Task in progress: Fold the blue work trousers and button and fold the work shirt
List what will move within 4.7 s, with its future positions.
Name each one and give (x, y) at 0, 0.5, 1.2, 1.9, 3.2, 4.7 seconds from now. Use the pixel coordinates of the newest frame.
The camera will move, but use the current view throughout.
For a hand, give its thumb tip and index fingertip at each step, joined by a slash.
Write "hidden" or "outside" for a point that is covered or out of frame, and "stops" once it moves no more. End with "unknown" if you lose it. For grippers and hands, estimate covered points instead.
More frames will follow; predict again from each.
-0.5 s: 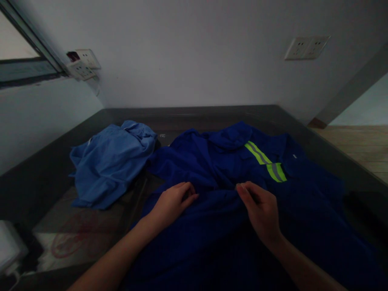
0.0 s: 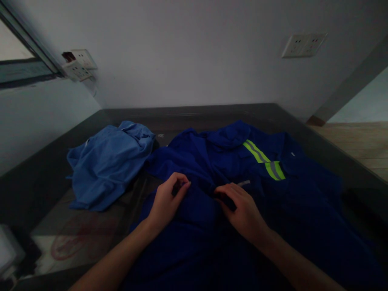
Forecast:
left hand: (187, 183)/(188, 185) (198, 200)/(200, 203) (203, 202)/(204, 201) (200, 202)/(204, 204) (202, 204)/(208, 202) (193, 194)/(204, 174)
right hand: (219, 194)/(215, 196) (206, 211)/(209, 212) (211, 203)/(209, 205) (211, 203)/(211, 209) (213, 205)/(209, 209) (212, 221)/(202, 219)

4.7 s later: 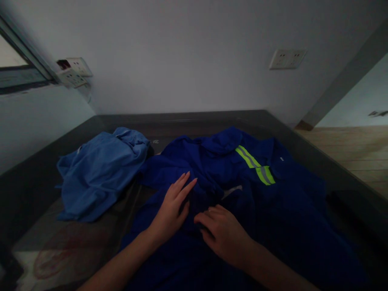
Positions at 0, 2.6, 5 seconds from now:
dark blue work shirt with reflective stripes: (227, 202) (190, 191) hidden
left hand: (186, 201)/(196, 181) (125, 126)/(129, 122) unknown
right hand: (205, 228)/(195, 226) (259, 154)/(257, 153) (225, 184)/(221, 182)

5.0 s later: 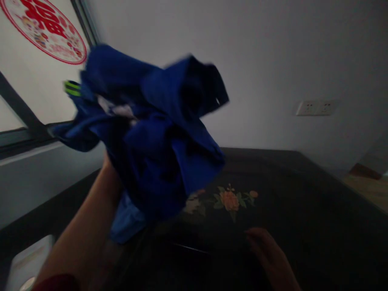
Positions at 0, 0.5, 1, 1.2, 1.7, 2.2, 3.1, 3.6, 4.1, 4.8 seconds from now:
right hand: (252, 239)/(248, 236) (243, 248)/(238, 250) (242, 248)/(235, 249) (237, 240)/(231, 241) (228, 239)/(223, 243) (228, 247)/(229, 259) (226, 245)/(229, 260) stops

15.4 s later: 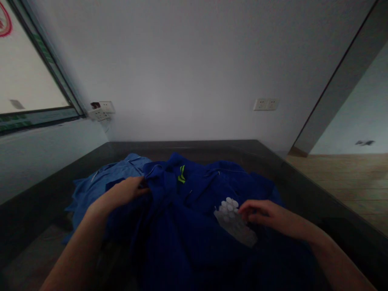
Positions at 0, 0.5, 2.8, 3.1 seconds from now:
left hand: (150, 188)/(151, 185) (178, 192)/(182, 176) (140, 187)/(145, 186) (141, 181)/(141, 176)
right hand: (246, 217)/(239, 217) (215, 190)/(211, 173) (231, 203)/(221, 190) (216, 220)/(206, 205)

